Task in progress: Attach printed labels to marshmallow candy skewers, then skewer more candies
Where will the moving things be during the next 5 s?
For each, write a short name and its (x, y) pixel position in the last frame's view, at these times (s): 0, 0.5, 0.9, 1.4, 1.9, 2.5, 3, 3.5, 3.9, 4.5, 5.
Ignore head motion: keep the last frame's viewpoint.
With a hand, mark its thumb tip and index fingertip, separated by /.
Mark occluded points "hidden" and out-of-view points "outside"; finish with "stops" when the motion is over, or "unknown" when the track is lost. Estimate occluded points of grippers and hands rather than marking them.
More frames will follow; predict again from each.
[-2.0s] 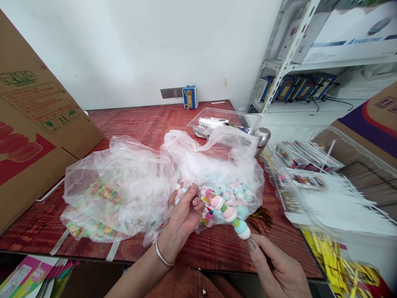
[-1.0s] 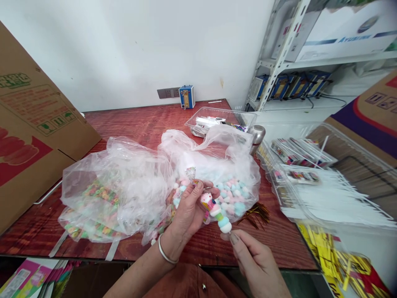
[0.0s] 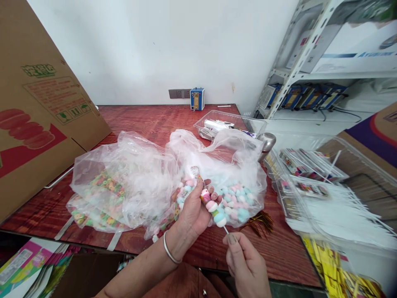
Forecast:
left hand: (201, 176)/(208, 182) (201, 178)/(208, 182) (202, 177)/(211, 186) (203, 178)/(209, 176) (203, 179)/(209, 188) (202, 182)/(209, 190) (204, 184)/(202, 177) (207, 184)/(206, 189) (205, 182)/(211, 188) (199, 180)/(208, 183) (203, 183)/(208, 188)
right hand: (229, 236)/(222, 244) (225, 239)/(220, 234) (229, 229)/(221, 240) (231, 228)/(222, 239) (226, 238)/(222, 229) (220, 236)/(217, 228) (222, 229)/(218, 229) (222, 231)/(218, 229) (218, 226)/(214, 236) (221, 226)/(214, 235) (219, 233)/(213, 233)

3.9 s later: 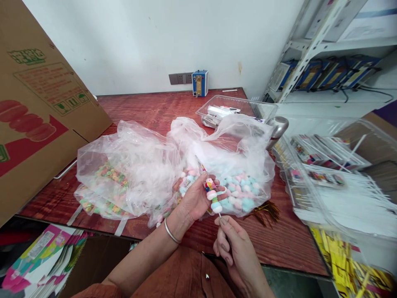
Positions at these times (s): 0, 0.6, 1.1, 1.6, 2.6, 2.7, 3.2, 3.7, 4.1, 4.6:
marshmallow candy skewer: (214, 200) (212, 202) (216, 202) (218, 201) (218, 202) (218, 203) (221, 206) (221, 205) (221, 203) (223, 200)
printed clear candy wrapper: (205, 178) (204, 175) (205, 178) (206, 178) (210, 183) (210, 184) (213, 187) (214, 187) (210, 182) (216, 178)
left hand: (208, 172)/(214, 178) (201, 170)/(211, 173) (206, 173)/(211, 179) (210, 176)/(215, 180) (210, 176)/(212, 181) (208, 174)/(211, 182) (213, 175)/(216, 183) (216, 179)/(220, 186) (219, 182)/(216, 178) (215, 172)/(220, 175)
right hand: (221, 216)/(217, 225) (224, 216)/(217, 225) (222, 223)/(216, 223) (228, 222)/(217, 225) (229, 220)/(222, 229) (229, 221)/(222, 230) (226, 228)/(222, 225) (227, 220)/(221, 229) stops

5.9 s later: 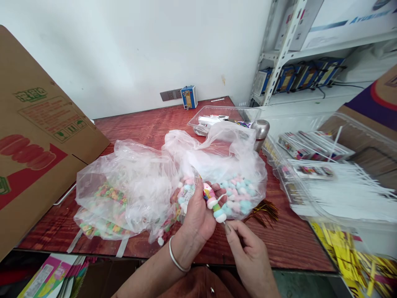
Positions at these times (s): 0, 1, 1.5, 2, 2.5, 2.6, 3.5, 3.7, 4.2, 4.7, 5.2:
marshmallow candy skewer: (215, 208) (216, 205) (219, 203) (217, 199) (216, 200) (217, 200) (222, 202) stops
printed clear candy wrapper: (207, 190) (207, 185) (204, 179) (204, 180) (203, 179) (202, 174) (207, 183) (208, 179) (212, 185) stops
left hand: (199, 177)/(209, 185) (206, 179)/(214, 186) (206, 173)/(213, 173) (208, 175)/(216, 178) (199, 168)/(207, 176) (205, 171)/(213, 172) (210, 174)/(218, 186) (216, 179)/(225, 190) (207, 173)/(213, 179) (210, 177)/(217, 184) (210, 173)/(216, 176)
right hand: (224, 227)/(220, 233) (226, 220)/(222, 232) (228, 218)/(223, 231) (226, 224)/(222, 223) (231, 221)/(225, 231) (232, 221)/(225, 232) (237, 222)/(229, 231) (233, 220)/(226, 231) (230, 224)/(227, 224) (231, 223)/(230, 217) (232, 223)/(226, 224)

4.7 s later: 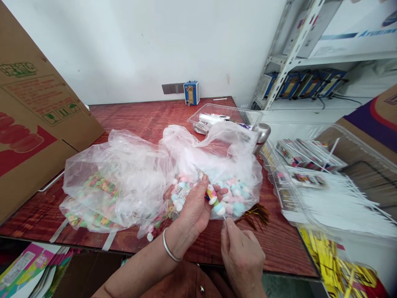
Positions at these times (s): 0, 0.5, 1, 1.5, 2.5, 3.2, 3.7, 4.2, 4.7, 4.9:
marshmallow candy skewer: (216, 203) (214, 202) (214, 199) (216, 197) (215, 192) (207, 203) (209, 212) (203, 205) (237, 241) (237, 226)
printed clear candy wrapper: (208, 188) (207, 186) (207, 183) (210, 186) (212, 185) (206, 199) (209, 206) (203, 201) (241, 242) (242, 227)
single gold twist tie: hidden hidden hidden hidden hidden hidden hidden (261, 228) (261, 246) (264, 245)
left hand: (207, 176)/(213, 184) (207, 172)/(213, 176) (208, 174)/(213, 178) (213, 179)/(216, 187) (227, 201)/(232, 200) (210, 222)/(215, 228) (213, 239)/(214, 237) (209, 223)/(208, 216) (215, 230)/(224, 235) (220, 227)/(230, 231)
right hand: (224, 225)/(223, 218) (225, 224)/(218, 225) (224, 219)/(218, 226) (224, 220)/(218, 219) (224, 209)/(218, 216) (214, 227)/(216, 238) (211, 244)/(209, 251) (265, 236)/(262, 234) (271, 234)/(271, 248) (268, 239)/(269, 256)

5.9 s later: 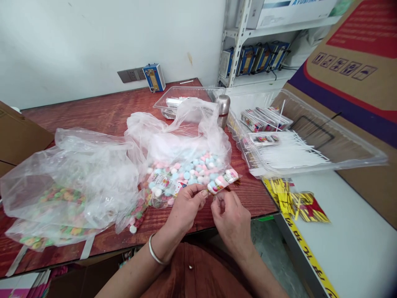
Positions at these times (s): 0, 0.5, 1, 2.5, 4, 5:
marshmallow candy skewer: (220, 183) (215, 177) (213, 177) (179, 207) hidden hidden
printed clear candy wrapper: (223, 180) (217, 175) (216, 174) (180, 204) hidden hidden
plastic bag of pastel marshmallows: (184, 151) (184, 151) (184, 151) (184, 151) (184, 151) (176, 163)
left hand: (210, 191)/(210, 194) (211, 191)/(210, 194) (207, 190)/(213, 196) (166, 236)/(176, 193) (155, 182)/(151, 171) (142, 195)/(150, 197)
right hand: (218, 197)/(217, 204) (212, 195)/(210, 190) (211, 194)/(208, 198) (176, 229)/(171, 226) (204, 155)/(196, 157) (186, 173)/(180, 174)

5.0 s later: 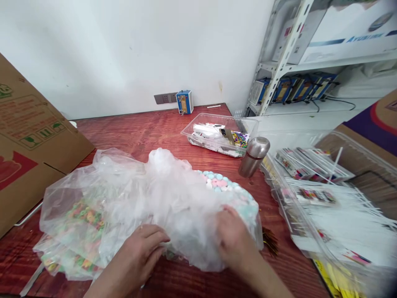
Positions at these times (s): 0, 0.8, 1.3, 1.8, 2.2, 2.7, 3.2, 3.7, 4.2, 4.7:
plastic bag of pastel marshmallows: (200, 211) (192, 224) (209, 231) (192, 208) (197, 222) (192, 222) (192, 224) (205, 216) (210, 216) (214, 215)
bunch of gold twist ties: (270, 241) (270, 241) (261, 223) (266, 236) (259, 216) (277, 255) (277, 255) (277, 255) hidden hidden
left hand: (159, 249)/(167, 253) (160, 241)/(169, 225) (204, 282)/(223, 270) (191, 236)/(195, 227) outside (153, 220)/(159, 197) (164, 217)/(172, 201) (171, 208)/(167, 191) (185, 234)/(187, 206) (175, 234)/(177, 208)
right hand: (210, 227)/(203, 225) (211, 208)/(208, 206) (259, 241)/(256, 218) (266, 238)/(267, 222) (266, 222)/(257, 215) (223, 209)/(222, 213) (198, 227)/(191, 216) (212, 213)/(215, 195) (207, 185)/(204, 176) (211, 281)/(211, 286)

